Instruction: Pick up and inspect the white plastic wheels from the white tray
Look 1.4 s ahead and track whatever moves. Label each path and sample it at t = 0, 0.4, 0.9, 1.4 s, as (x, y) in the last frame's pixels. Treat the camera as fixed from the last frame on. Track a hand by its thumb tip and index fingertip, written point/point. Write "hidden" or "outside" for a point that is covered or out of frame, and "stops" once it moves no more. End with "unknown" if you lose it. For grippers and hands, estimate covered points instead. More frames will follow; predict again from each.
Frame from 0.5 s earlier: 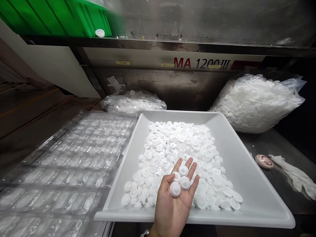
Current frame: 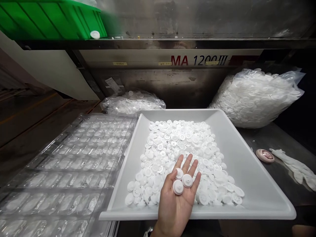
handful of white plastic wheels: (181, 181) (182, 184) (145, 202) (162, 196)
left hand: (177, 169)/(180, 157) (180, 175)/(186, 159) (143, 191)/(148, 169) (160, 182)/(165, 166)

